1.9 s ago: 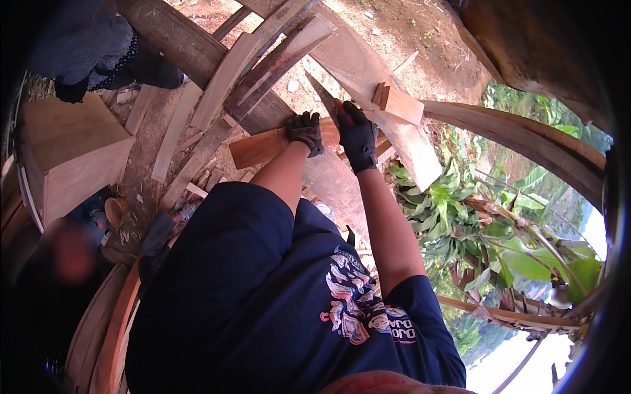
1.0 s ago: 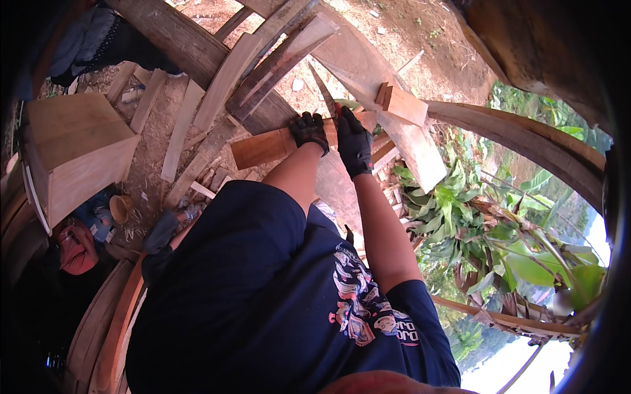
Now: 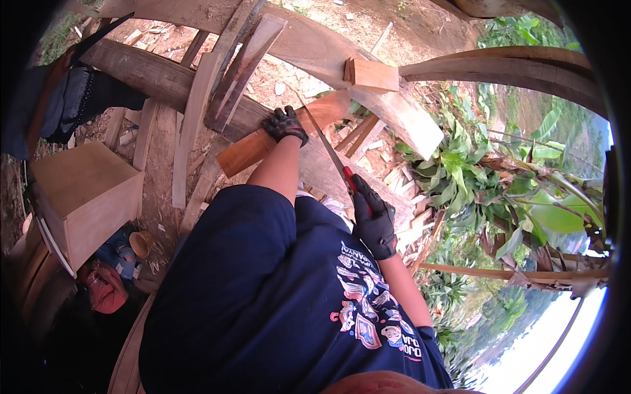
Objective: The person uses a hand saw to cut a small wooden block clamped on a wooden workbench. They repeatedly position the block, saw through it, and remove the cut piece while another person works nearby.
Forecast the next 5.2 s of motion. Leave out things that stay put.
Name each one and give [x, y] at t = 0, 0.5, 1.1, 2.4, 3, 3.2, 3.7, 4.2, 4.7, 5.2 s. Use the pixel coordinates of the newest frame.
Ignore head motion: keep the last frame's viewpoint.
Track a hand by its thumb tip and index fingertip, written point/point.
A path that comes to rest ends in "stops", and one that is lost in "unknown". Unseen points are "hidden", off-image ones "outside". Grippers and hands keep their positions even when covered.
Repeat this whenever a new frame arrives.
hand saw with red handle: [340, 165] [402, 233] [352, 160] [301, 104] [307, 113] [310, 120] [334, 153] [413, 241] [411, 252] [436, 241]
short reddish-brown wooden plank: [284, 131] [285, 128] [283, 133] [283, 132] [283, 132] [283, 132] [286, 132] [296, 126] [290, 121] [276, 122]
left hand: [303, 137]/[285, 109] [303, 136]/[285, 109] [303, 145]/[280, 111] [305, 141]/[284, 114] [301, 143]/[281, 113] [299, 144]/[279, 112] [299, 145]/[279, 115] [301, 142]/[283, 112] [290, 136]/[269, 101] [299, 154]/[279, 128]
right hand: [355, 198]/[356, 180] [411, 273]/[418, 257] [369, 197]/[380, 170] [318, 116]/[318, 105] [325, 132]/[325, 119] [322, 139]/[322, 123] [348, 181]/[346, 162] [419, 273]/[425, 259] [407, 266]/[410, 257] [441, 249]/[440, 236]

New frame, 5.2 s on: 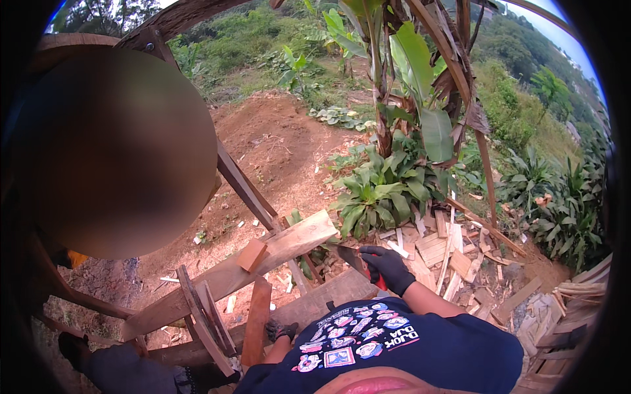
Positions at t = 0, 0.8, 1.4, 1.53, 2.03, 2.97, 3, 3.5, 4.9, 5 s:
hand saw with red handle: [358, 261] [367, 274] [367, 272] [368, 274] [367, 273] [338, 289] [338, 290] [318, 297] [297, 296] [295, 294]
left hand: [294, 324]/[271, 325] [333, 353]/[319, 364] [330, 356]/[323, 361] [330, 358]/[323, 364] [332, 364]/[326, 370] [274, 328]/[247, 326] [275, 328]/[248, 325] [274, 328]/[259, 327] [259, 317]/[258, 326] [254, 315]/[257, 325]
right hand: [363, 258]/[360, 253] [358, 263]/[349, 260] [355, 261]/[347, 256] [356, 265]/[348, 262] [350, 263]/[345, 258] [349, 292]/[344, 281] [349, 293]/[344, 283] [329, 302]/[325, 289] [315, 288]/[311, 281] [317, 287]/[312, 278]

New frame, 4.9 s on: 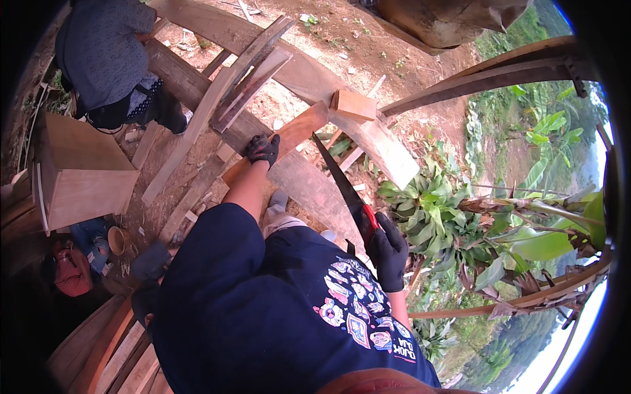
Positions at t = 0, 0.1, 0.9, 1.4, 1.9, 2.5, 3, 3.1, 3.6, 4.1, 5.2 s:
hand saw with red handle: [358, 205] [361, 204] [300, 117] [302, 128] [313, 149] [304, 136] [303, 132] [304, 134] [307, 141] [318, 158] [330, 169]
left hand: [280, 136]/[265, 137] [278, 129]/[265, 135] [272, 124]/[269, 131] stops
right hand: [380, 231]/[381, 216] [385, 234]/[386, 218] [315, 132]/[313, 124] [313, 141]/[312, 136] [327, 164]/[326, 158] [318, 148]/[319, 143] [317, 145]/[317, 140] [316, 147]/[316, 142] [319, 155]/[319, 148] [332, 173]/[331, 166] [344, 185]/[342, 177]

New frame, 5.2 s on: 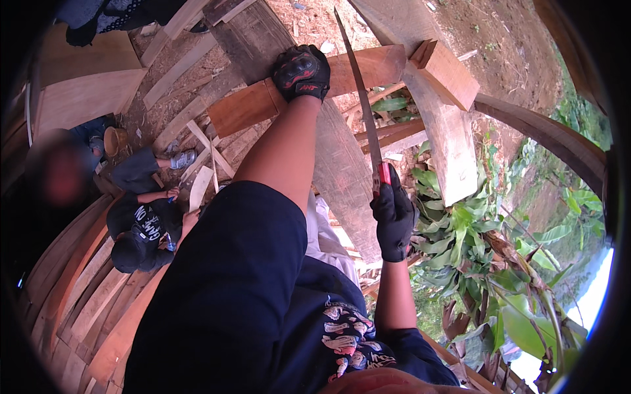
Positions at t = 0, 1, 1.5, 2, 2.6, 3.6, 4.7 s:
hand saw with red handle: [375, 150] [355, 90] [357, 126] [376, 145] [348, 72] [358, 113] [370, 136]
right hand: [384, 186]/[386, 169] [368, 120]/[370, 109] [370, 160]/[371, 144] [385, 184]/[387, 163] [363, 97]/[363, 86] [369, 144]/[370, 133] [375, 187]/[388, 166]

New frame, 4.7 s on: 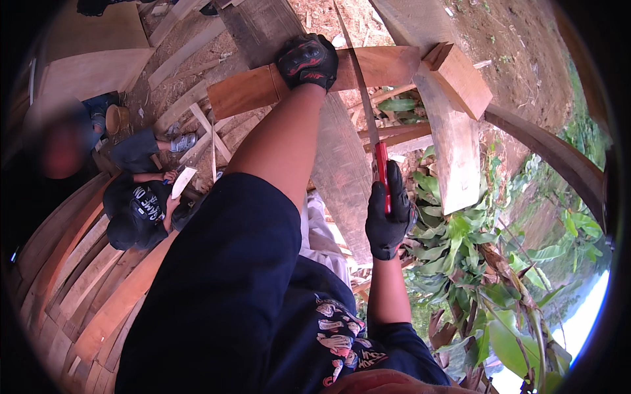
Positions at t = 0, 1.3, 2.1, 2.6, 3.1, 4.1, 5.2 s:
hand saw with red handle: [374, 135] [364, 65] [364, 75] [367, 71] [367, 75] [377, 95] [363, 80]
short reddish-brown wooden plank: [312, 75] [312, 73] [313, 73] [321, 81] [323, 77] [332, 88] [310, 85]
left hand: [318, 40]/[310, 46] [322, 42]/[312, 43] [324, 41]/[316, 47] [350, 51]/[335, 52] [316, 85]/[319, 60] [322, 82]/[322, 64] [302, 106]/[316, 68]
right hand: [374, 188]/[389, 168] [370, 105]/[383, 84] [372, 117]/[381, 96] [378, 109]/[389, 91] [386, 116]/[400, 97] [382, 120]/[389, 103] [370, 105]/[384, 98]

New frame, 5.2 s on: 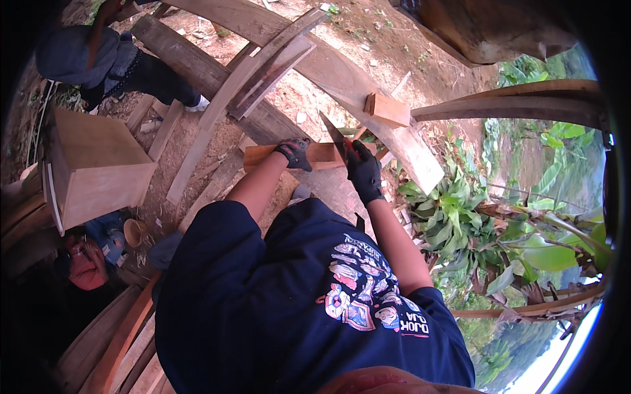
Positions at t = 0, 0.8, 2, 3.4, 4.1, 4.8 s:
hand saw with red handle: [339, 140] [341, 137] [344, 141] [339, 134] [342, 135] [330, 128]
left hand: [309, 169]/[306, 144] [323, 161]/[314, 146] [335, 161]/[328, 155] [337, 160]/[326, 153] [342, 158]/[324, 150] [333, 161]/[327, 153]
right hand: [349, 150]/[353, 143] [349, 135]/[348, 136] [357, 155]/[356, 148] [349, 143]/[349, 140] [361, 151]/[359, 144] [341, 135]/[342, 134]

